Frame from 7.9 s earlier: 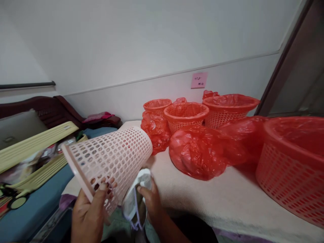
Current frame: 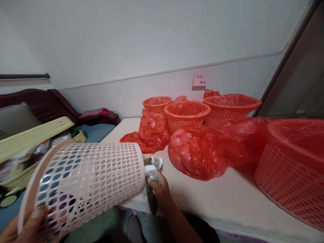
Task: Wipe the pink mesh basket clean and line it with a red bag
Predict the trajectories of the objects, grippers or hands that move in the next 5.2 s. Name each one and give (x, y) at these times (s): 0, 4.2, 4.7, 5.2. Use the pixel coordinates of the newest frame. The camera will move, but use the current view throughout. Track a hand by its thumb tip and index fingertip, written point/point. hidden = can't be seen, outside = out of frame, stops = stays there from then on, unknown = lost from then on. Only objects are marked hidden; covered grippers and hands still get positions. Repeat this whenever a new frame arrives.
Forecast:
striped cleaning cloth: (152, 181) (176, 182) (178, 185) (176, 186)
right hand: (149, 179)/(146, 172) (183, 171)/(180, 170) (188, 177)/(184, 173) (176, 176)/(178, 166)

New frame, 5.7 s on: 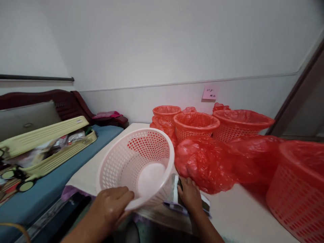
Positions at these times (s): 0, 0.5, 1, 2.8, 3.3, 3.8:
pink mesh basket: (138, 169) (127, 167) (133, 168) hidden hidden (127, 168)
left hand: (134, 203)/(132, 204) (117, 191)/(119, 186) (112, 190)/(122, 179) unknown

